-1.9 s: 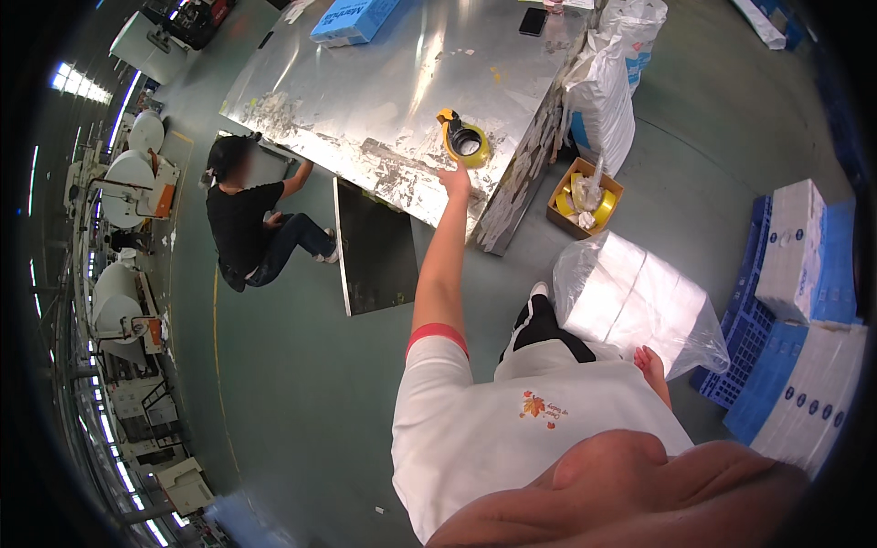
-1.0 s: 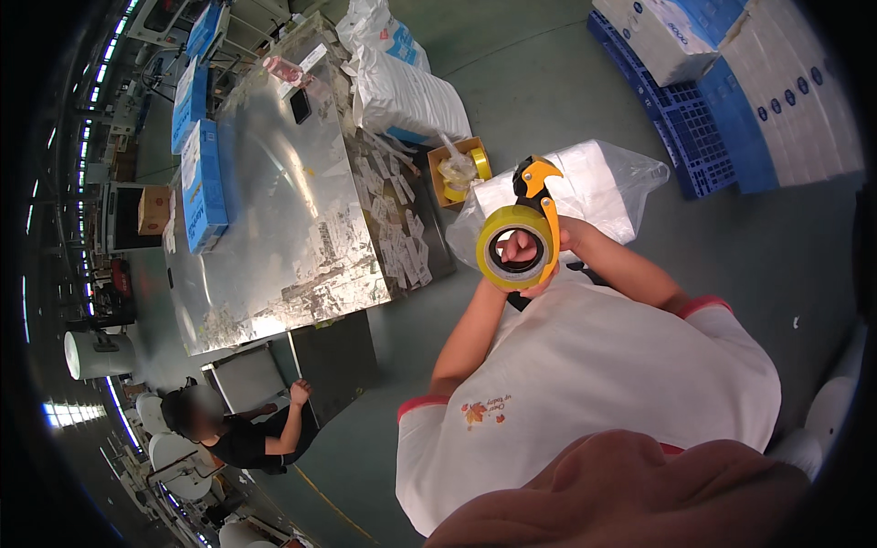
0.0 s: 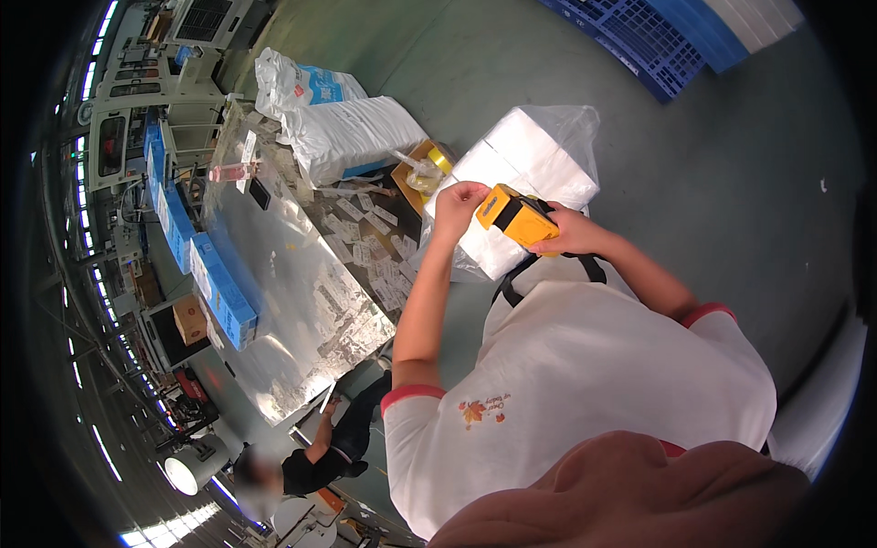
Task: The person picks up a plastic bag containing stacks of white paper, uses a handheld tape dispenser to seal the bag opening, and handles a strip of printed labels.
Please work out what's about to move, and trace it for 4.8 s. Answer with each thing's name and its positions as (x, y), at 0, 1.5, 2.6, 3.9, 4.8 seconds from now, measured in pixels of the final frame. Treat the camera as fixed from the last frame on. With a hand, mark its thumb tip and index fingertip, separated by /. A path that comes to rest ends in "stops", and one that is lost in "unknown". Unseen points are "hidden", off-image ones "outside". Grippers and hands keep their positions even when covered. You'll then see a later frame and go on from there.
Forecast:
yellow handheld tape dispenser: (518, 218) (512, 161) (595, 250) (481, 239) (567, 299)
left hand: (485, 190)/(485, 191) (549, 206)/(543, 186) (537, 240)/(531, 216) (452, 167)/(441, 165) (511, 247)/(500, 223)
right hand: (536, 252)/(535, 230) (516, 168)/(520, 184) (593, 270)/(600, 271) (488, 252)/(499, 262) (568, 302)/(574, 313)

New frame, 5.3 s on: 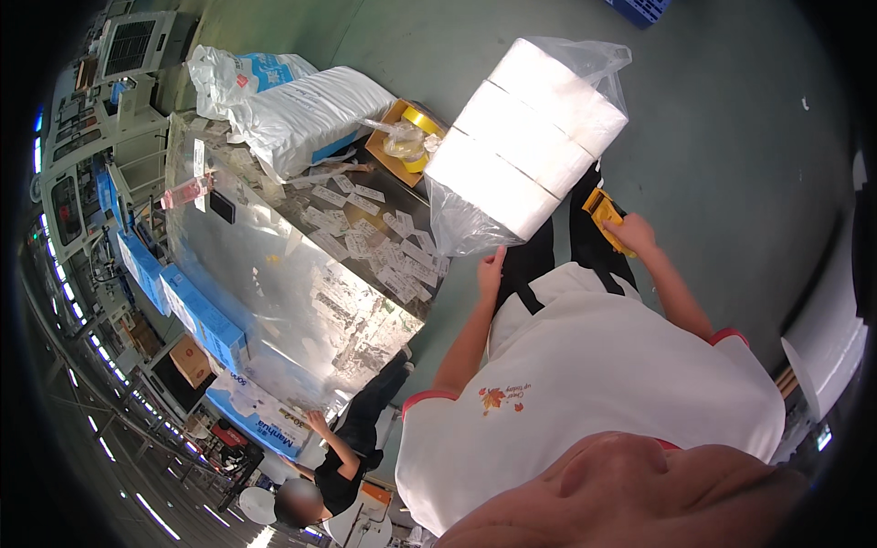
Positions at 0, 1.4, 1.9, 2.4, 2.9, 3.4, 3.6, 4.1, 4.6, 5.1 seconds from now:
yellow handheld tape dispenser: (610, 221) (492, 190) (488, 207) (492, 132) (491, 123) (505, 131) (556, 78) (572, 51) (597, 66) (554, 178)
left hand: (502, 250)/(495, 248) (518, 223)/(505, 223) (461, 225)/(464, 216) (449, 186)/(452, 185) (486, 179)/(486, 181) (571, 87)/(545, 88) (550, 110)/(521, 114) (543, 125)/(514, 135) (560, 92)/(547, 80) (509, 193)/(519, 187)
right hand: (599, 223)/(618, 229) (527, 192)/(519, 173) (522, 205)/(517, 184) (491, 137)/(511, 119) (485, 126)/(509, 110) (505, 143)/(518, 118) (564, 77)/(572, 67) (580, 55)/(586, 41) (630, 71)/(625, 53) (573, 176)/(582, 156)

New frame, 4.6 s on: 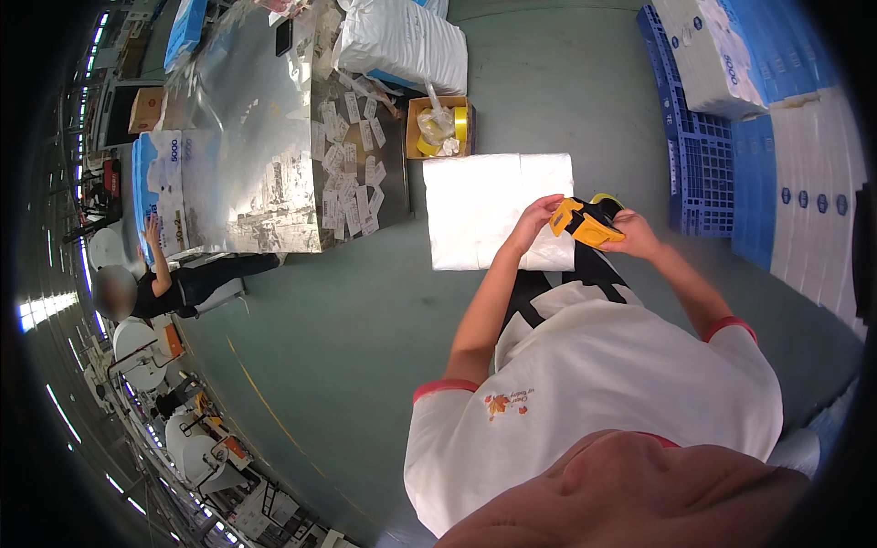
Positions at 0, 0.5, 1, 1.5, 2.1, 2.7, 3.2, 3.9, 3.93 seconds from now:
yellow handheld tape dispenser: (588, 222) (483, 254) (499, 215) (507, 225) (592, 227) (614, 230) (537, 253) (490, 252) (493, 251)
left hand: (546, 212)/(549, 196) (452, 232)/(462, 235) (441, 206)/(437, 209) (451, 203)/(429, 202) (508, 233)/(491, 220) (533, 234)/(525, 221) (496, 251)/(502, 241) (439, 231)/(435, 232) (443, 231)/(436, 233)
right hand: (603, 246)/(615, 234) (494, 264)/(515, 259) (495, 219)/(519, 221) (508, 227)/(531, 230) (591, 230)/(606, 229) (619, 246)/(627, 246) (552, 277)/(559, 265) (489, 253)/(513, 255) (491, 253)/(515, 255)

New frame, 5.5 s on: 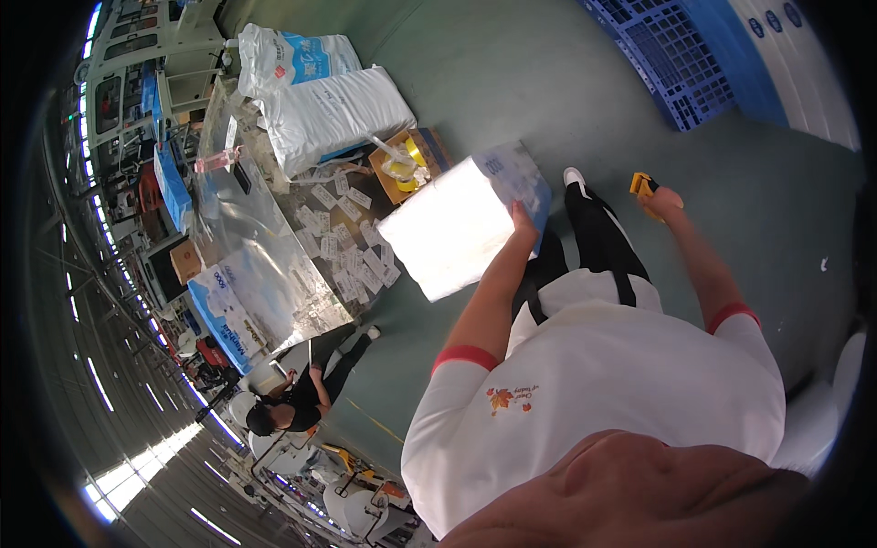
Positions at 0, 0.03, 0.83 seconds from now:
yellow handheld tape dispenser: (647, 193) (653, 194) (465, 189)
plastic bag of white paper stacks: (459, 223) (459, 224) (448, 242)
left hand: (542, 233)/(534, 209) (542, 234)/(534, 212) (485, 267)/(496, 273)
right hand: (640, 197)/(653, 199) (649, 196)/(662, 200) (474, 218)/(493, 203)

